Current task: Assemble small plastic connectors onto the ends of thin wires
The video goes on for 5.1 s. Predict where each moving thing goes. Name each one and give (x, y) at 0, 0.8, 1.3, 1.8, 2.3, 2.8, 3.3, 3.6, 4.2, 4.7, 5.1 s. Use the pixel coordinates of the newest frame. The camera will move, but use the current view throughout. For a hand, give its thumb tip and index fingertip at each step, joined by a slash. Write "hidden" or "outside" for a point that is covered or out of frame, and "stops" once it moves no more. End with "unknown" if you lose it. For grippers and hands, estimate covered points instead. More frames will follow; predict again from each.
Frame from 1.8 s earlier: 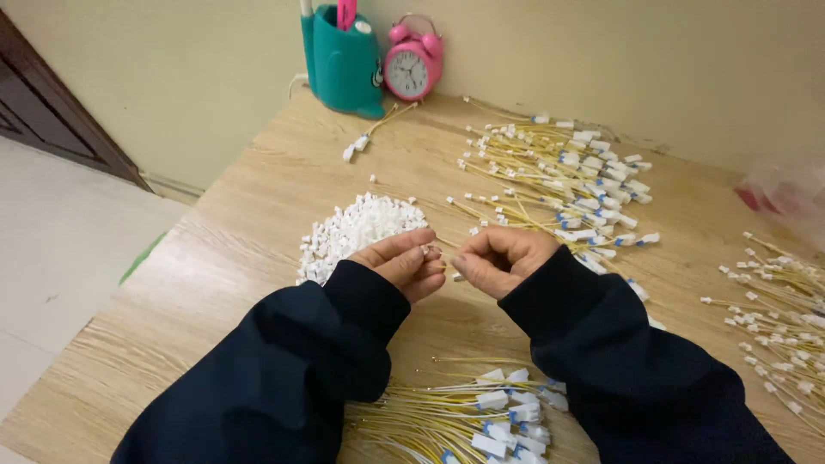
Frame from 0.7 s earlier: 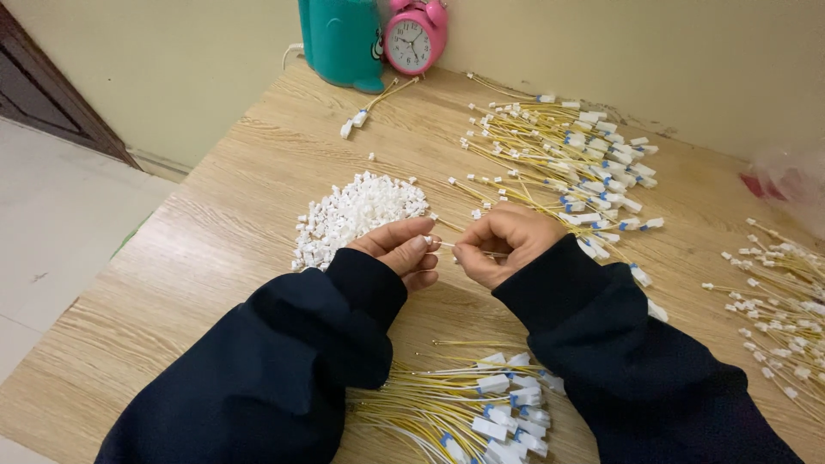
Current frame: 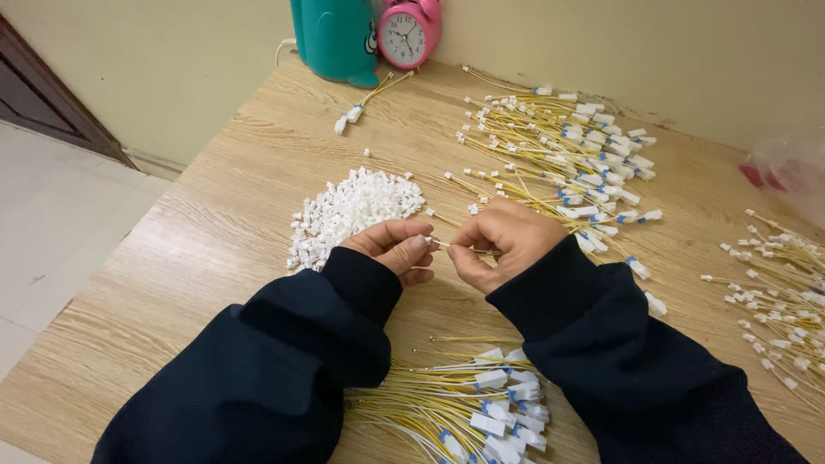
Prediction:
left hand: (424, 240)/(427, 231) (424, 242)/(425, 234) (417, 241)/(421, 233) (421, 243)/(426, 237) (419, 247)/(425, 243) (420, 248)/(426, 244) (426, 250)/(426, 237) (428, 250)/(424, 235) (411, 238)/(407, 224) (413, 240)/(409, 226) (415, 244)/(412, 229)
right hand: (453, 244)/(456, 248) (452, 246)/(455, 249) (455, 243)/(460, 248) (455, 247)/(459, 251) (453, 251)/(456, 252) (454, 250)/(461, 257) (449, 257)/(457, 264) (446, 253)/(453, 260) (435, 266)/(436, 264) (450, 241)/(456, 245) (452, 239)/(456, 248)

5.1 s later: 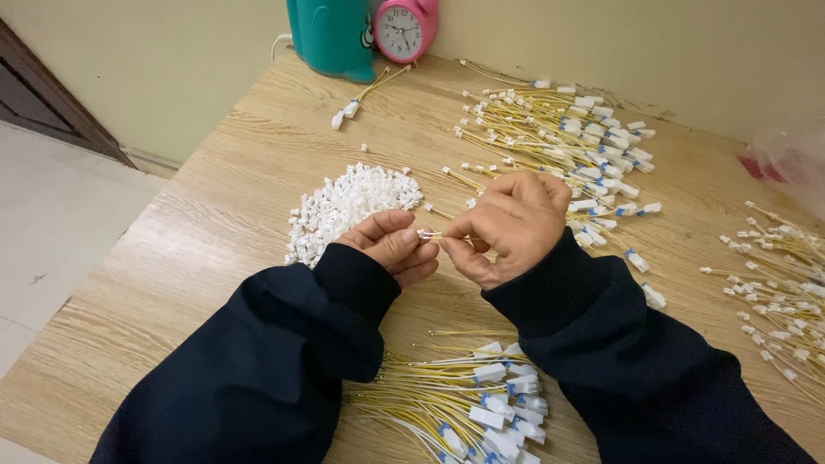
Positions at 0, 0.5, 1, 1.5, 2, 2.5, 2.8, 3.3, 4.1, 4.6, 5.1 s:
yellow and white wire pair with blue-white plug: (464, 237) (463, 238) (461, 243) (502, 245) (502, 245) (502, 245) (502, 245) hidden hidden hidden hidden
small white connector housing: (423, 233) (424, 234) (428, 238) (449, 241) (449, 241) (449, 241) (449, 241) hidden hidden hidden hidden
yellow and white wire pair with blue-white plug: hidden hidden hidden (499, 328) (499, 328) (492, 283) (472, 198) (419, 235) (427, 236) (450, 221) (444, 256)
left hand: (412, 237)/(409, 223) (413, 239)/(411, 226) (419, 242)/(414, 227) (388, 209)/(378, 182) (447, 327)/(441, 310) (439, 279)/(430, 277) (397, 210)/(364, 185) (428, 227)/(428, 233) (414, 225)/(412, 228) (398, 238)/(389, 218) (370, 253)/(378, 244)
right hand: (448, 230)/(452, 239) (447, 231)/(449, 241) (442, 231)/(445, 243) (487, 203)/(494, 193) (528, 287)/(514, 261) (535, 307)/(539, 300) (526, 232)/(542, 212) (443, 235)/(451, 233) (438, 244)/(436, 224) (441, 212)/(441, 220) (436, 245)/(434, 240)

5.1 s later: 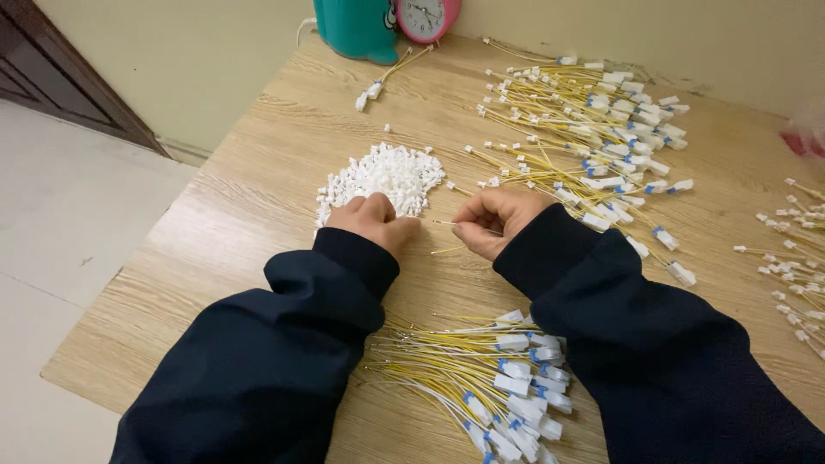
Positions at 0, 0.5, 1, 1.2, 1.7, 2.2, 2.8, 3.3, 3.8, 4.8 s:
yellow and white wire pair with blue-white plug: (467, 236) (469, 237) (468, 223) (471, 220) (478, 218) (478, 221) (474, 228) (474, 231) (462, 232) (465, 218)
left hand: (393, 236)/(401, 227) (425, 242)/(421, 231) (427, 200)/(428, 209) (421, 199)/(429, 211) (426, 202)/(432, 215) (427, 204)/(437, 216) (432, 208)/(434, 224) (429, 210)/(431, 221) (420, 202)/(426, 222) (423, 206)/(428, 231)
right hand: (459, 227)/(457, 221) (461, 229)/(460, 220) (459, 212)/(458, 209) (460, 212)/(454, 208) (459, 212)/(457, 208) (460, 213)/(462, 213) (460, 217)/(454, 224) (449, 220)/(448, 220) (432, 243)/(443, 240) (456, 209)/(454, 220)

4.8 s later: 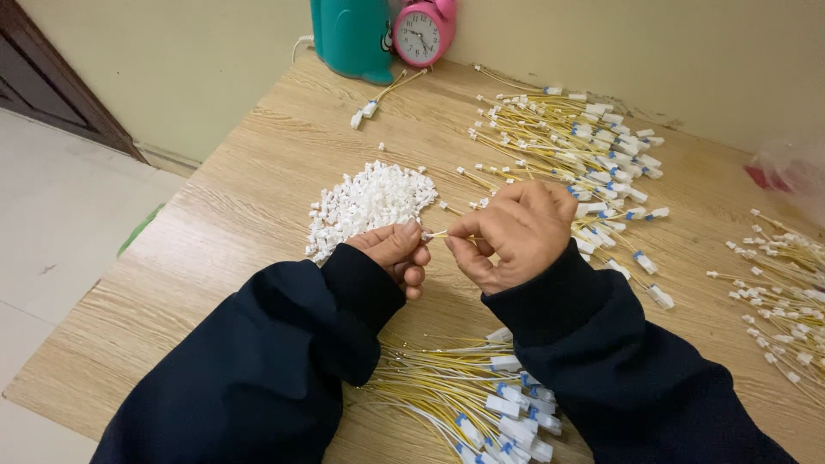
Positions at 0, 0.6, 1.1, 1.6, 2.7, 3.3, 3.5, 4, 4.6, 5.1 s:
yellow and white wire pair with blue-white plug: (464, 237) (459, 243) (511, 227) hidden hidden hidden hidden hidden hidden hidden
yellow and white wire pair with blue-white plug: hidden hidden (499, 350) (499, 350) (436, 221) (434, 230) (440, 225) (466, 231) (441, 237) (442, 227)
left hand: (420, 224)/(424, 248) (423, 227)/(425, 247) (422, 228)/(428, 214) (431, 240)/(439, 228) (429, 226)/(428, 230) (424, 222)/(422, 234) (407, 210)/(405, 222) (396, 206)/(385, 207) (438, 233)/(440, 241) (409, 211)/(408, 225)
right hand: (455, 228)/(454, 238) (446, 229)/(449, 246) (503, 226)/(506, 214) (568, 371)/(554, 339) (462, 233)/(464, 235) (464, 246)/(465, 245) (482, 244)/(485, 245) (513, 248)/(517, 252) (464, 248)/(470, 254) (489, 251)/(492, 256)

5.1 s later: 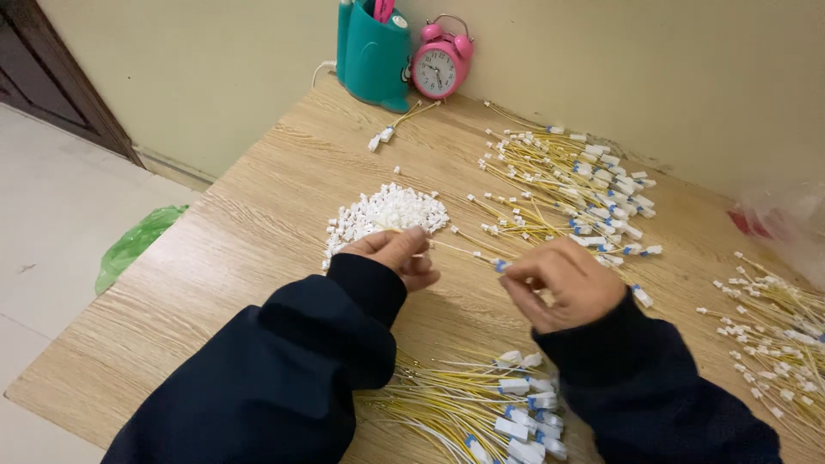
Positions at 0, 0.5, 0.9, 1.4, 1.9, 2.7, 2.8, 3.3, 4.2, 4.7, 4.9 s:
yellow and white wire pair with blue-white plug: (458, 249) (466, 261) (461, 252) (487, 239) (494, 241) (491, 243) (493, 245) (483, 259) (482, 264) stops
left hand: (424, 232)/(421, 245) (434, 238)/(433, 242) (437, 244)/(432, 239) (411, 226)/(410, 204) (418, 246)/(414, 240) (425, 247)/(418, 242) (432, 239)/(427, 233) (439, 246)/(438, 229) (436, 253)/(443, 242) stops
right hand: (504, 273)/(506, 278) (469, 256)/(469, 241) (444, 252)/(446, 255) (473, 230)/(476, 234) (476, 231)/(477, 222) (475, 234)/(474, 227) (476, 237)/(475, 230) (474, 248)/(474, 246) (473, 251)/(474, 255) stops

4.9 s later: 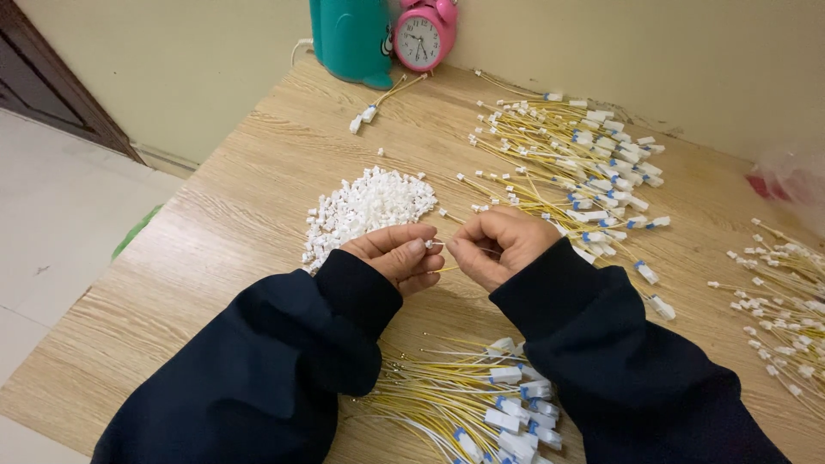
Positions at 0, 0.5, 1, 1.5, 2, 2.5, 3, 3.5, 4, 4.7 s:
left hand: (421, 245)/(429, 235) (427, 253)/(433, 243) (418, 243)/(424, 227) (408, 234)/(415, 227) (414, 240)/(417, 227) (415, 241)/(418, 229) (415, 242)/(419, 228) (414, 240)/(416, 225) (417, 245)/(420, 227) (417, 253)/(417, 226)
right hand: (457, 241)/(460, 246) (451, 246)/(455, 249) (453, 227)/(448, 225) (435, 261)/(439, 269) (450, 242)/(457, 254) (447, 245)/(457, 255) (450, 247)/(458, 255) (443, 257)/(454, 270) (452, 244)/(464, 256) (444, 246)/(458, 257)

